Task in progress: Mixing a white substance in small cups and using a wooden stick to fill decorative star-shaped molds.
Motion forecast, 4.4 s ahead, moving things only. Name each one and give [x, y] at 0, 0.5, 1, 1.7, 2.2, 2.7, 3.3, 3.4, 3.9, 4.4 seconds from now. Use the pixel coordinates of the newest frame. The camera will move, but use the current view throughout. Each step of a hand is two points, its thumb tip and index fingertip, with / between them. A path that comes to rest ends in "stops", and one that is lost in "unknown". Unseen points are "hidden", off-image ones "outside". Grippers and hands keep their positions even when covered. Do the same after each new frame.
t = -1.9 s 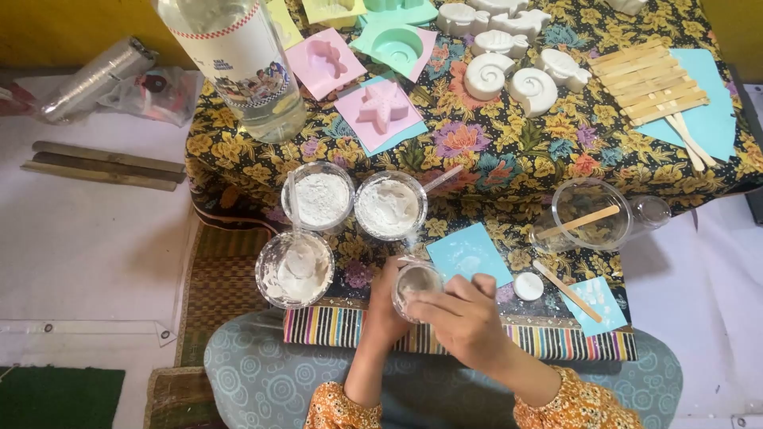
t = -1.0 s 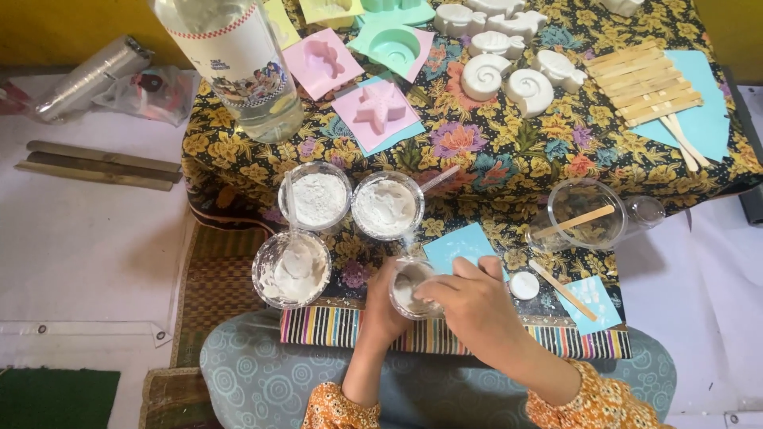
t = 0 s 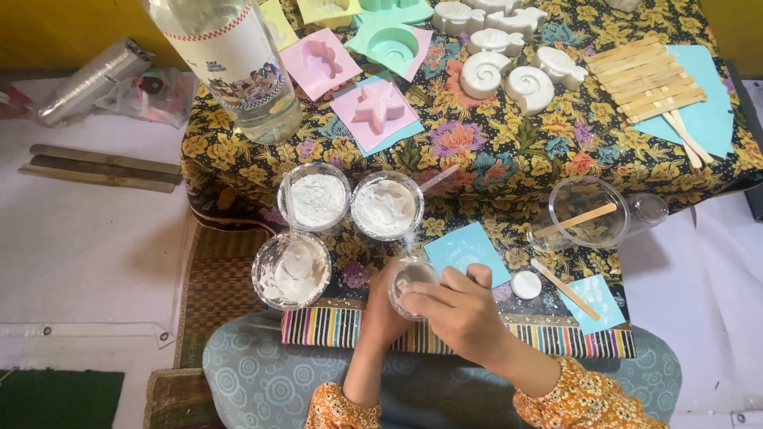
small clear plastic mixing cup: [414, 290] [426, 291] [431, 294] [415, 293] [415, 282] [410, 270] stops
wooden stirring stick: hidden [441, 290] [444, 276] [435, 284] [429, 289] [427, 279] [426, 270] [426, 271] [426, 268] hidden
pink silicone fish mold: [320, 62] [320, 62] [320, 62] [320, 62] [320, 62] [320, 62] [315, 59] [306, 59] outside [582, 310]
left hand: [430, 287]/[423, 268] [443, 311]/[432, 269] [447, 313]/[435, 273] [432, 292]/[424, 268] [433, 295]/[415, 258] [434, 295]/[410, 252] [432, 294]/[392, 247] [430, 294]/[398, 249] [429, 292]/[406, 250] [435, 289]/[399, 246]
right hand: [415, 291]/[405, 303] [458, 274]/[445, 296] [476, 256]/[468, 279] [456, 287]/[431, 304] [423, 296]/[425, 290] [430, 287]/[420, 273] [325, 39]/[340, 38] [322, 52]/[349, 61] outside [565, 275]/[542, 263]

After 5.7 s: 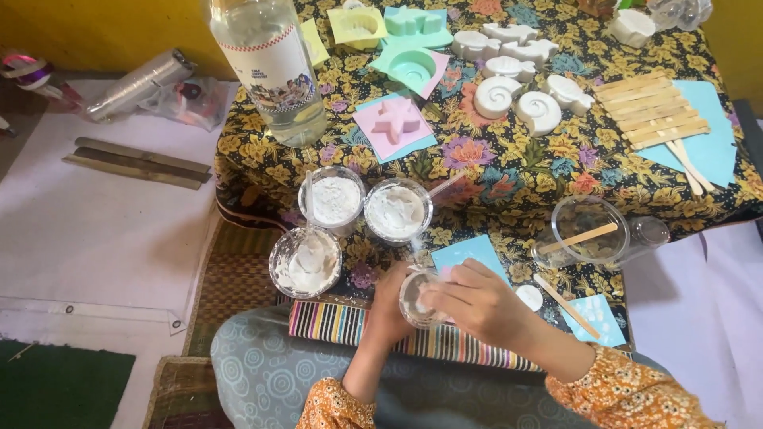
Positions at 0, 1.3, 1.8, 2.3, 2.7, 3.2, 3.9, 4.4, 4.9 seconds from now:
small clear plastic mixing cup: [422, 298] [412, 288] [415, 284] [416, 281] [415, 281] [415, 287] [413, 286] [416, 290] [421, 290]
clear plastic spoon: [430, 194] [430, 194] [425, 202] [437, 204] [448, 269] [423, 202] [433, 196] stops
left hand: [435, 296]/[421, 283] [438, 298]/[414, 264] [436, 296]/[412, 262] [436, 297]/[415, 260] [433, 294]/[412, 260] [432, 295]/[417, 275] [435, 297]/[412, 276] [436, 297]/[415, 277] [435, 292]/[419, 283]
right hand: [428, 298]/[426, 299] [430, 311]/[431, 291] [437, 186]/[426, 197] [479, 185]/[463, 199] [483, 263]/[467, 275] [427, 188]/[421, 193] [425, 304]/[426, 298] [431, 282]/[420, 298] [435, 296]/[437, 293]

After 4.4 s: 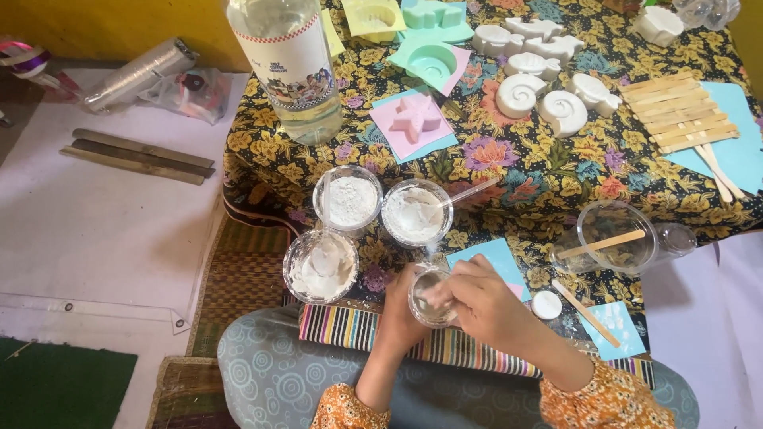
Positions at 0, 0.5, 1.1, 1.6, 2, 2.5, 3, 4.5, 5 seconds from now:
left hand: [453, 304]/[432, 283] [454, 299]/[437, 290] [463, 309]/[449, 288] [453, 307]/[444, 279] [459, 303]/[448, 281] [453, 300]/[447, 276] [455, 305]/[445, 270] [459, 309]/[451, 289] [455, 307]/[451, 289]
right hand: [452, 290]/[441, 307] [453, 303]/[458, 301] [459, 302]/[449, 315] [460, 312]/[472, 309] [468, 286]/[462, 294] [469, 302]/[461, 311] [466, 289]/[449, 295] [472, 303]/[460, 322] [457, 296]/[467, 319]

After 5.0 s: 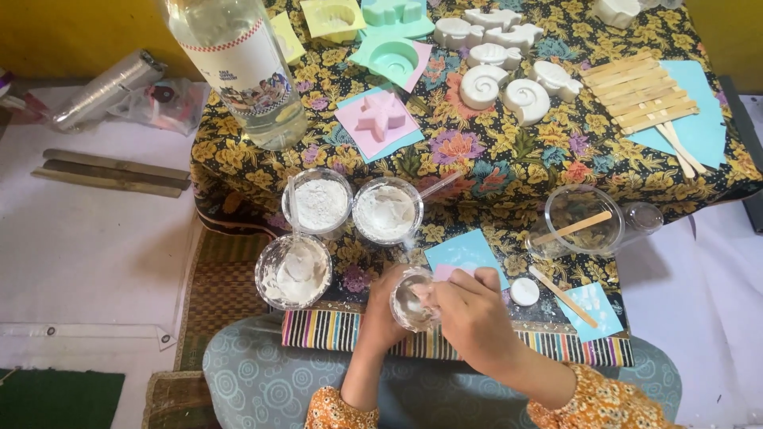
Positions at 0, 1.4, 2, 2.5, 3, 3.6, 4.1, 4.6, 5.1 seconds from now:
right hand: [430, 288]/[440, 311] [449, 306]/[459, 320] [436, 300]/[432, 327] [444, 281]/[439, 301] [441, 297]/[429, 316] [443, 285]/[438, 302] [443, 300]/[437, 319] [431, 292]/[426, 294] [432, 286]/[438, 299]

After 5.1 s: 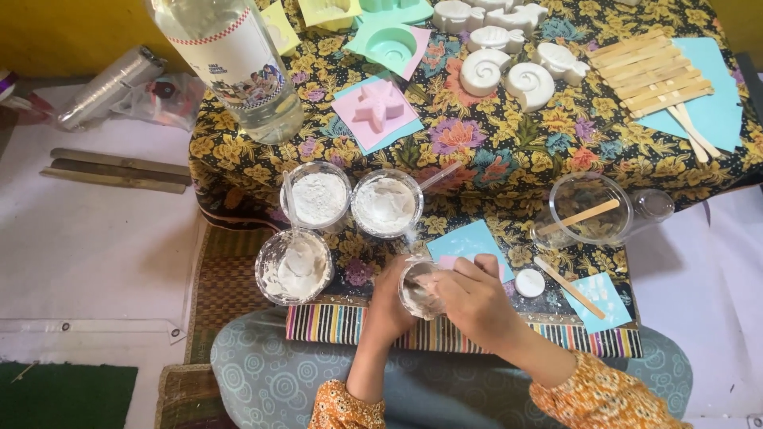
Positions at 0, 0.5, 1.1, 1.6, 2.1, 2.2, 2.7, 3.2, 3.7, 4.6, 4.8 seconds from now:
small clear plastic mixing cup: [423, 288] [425, 283] [432, 301] [417, 293] [425, 286] [423, 286] [422, 284] [421, 285] [416, 285] [410, 282] [400, 278]
wooden stirring stick: hidden hidden [453, 282] [430, 295] [465, 298] [467, 283] [468, 267] [486, 266] [466, 300] [470, 275] [497, 265]
left hand: [434, 292]/[427, 265] [444, 312]/[433, 265] [445, 300]/[433, 275] [436, 292]/[421, 267] [402, 304]/[415, 256] [429, 306]/[419, 260] [440, 293]/[420, 263] [432, 299]/[415, 263] [440, 303]/[413, 259] [434, 296]/[410, 255] [425, 292]/[399, 253]
right hand: [433, 279]/[439, 292] [439, 294]/[447, 312] [479, 278]/[474, 295] [448, 306]/[452, 318] [511, 296]/[494, 316] [493, 284]/[498, 280] [486, 262]/[500, 265] [506, 255]/[529, 263] [491, 306]/[492, 318] [489, 268]/[500, 270] [518, 254]/[529, 259]

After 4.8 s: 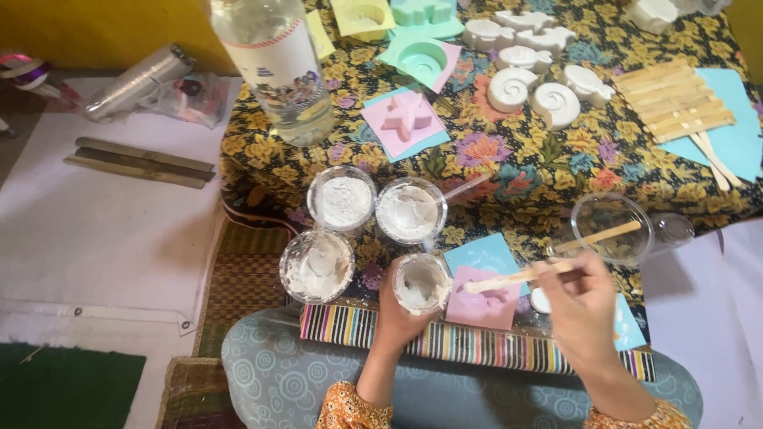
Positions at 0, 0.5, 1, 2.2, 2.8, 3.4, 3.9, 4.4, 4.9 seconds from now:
small clear plastic mixing cup: [421, 284] [434, 285] [429, 286] [423, 284] [478, 313] [493, 296] [487, 291] [472, 285] [410, 272]
wooden stirring stick: [516, 278] [306, 240] [288, 250] stops
clear plastic spoon: [320, 223] hidden hidden [472, 284] [489, 292] [502, 298] [495, 297] [499, 296] [531, 296]
left hand: [444, 299]/[421, 259] [448, 304]/[420, 260] [446, 305]/[421, 246] [448, 305]/[429, 259] [494, 326]/[490, 284] [498, 276]/[499, 273] [478, 267]/[494, 265] [469, 300]/[470, 255] [428, 294]/[403, 256]
right hand: [540, 267]/[550, 272] [285, 229]/[305, 233] [290, 216]/[289, 176] [516, 306]/[519, 306] [503, 338]/[491, 325] [532, 304]/[515, 295] [523, 302]/[515, 299] [541, 304]/[531, 302] [583, 303]/[573, 292]

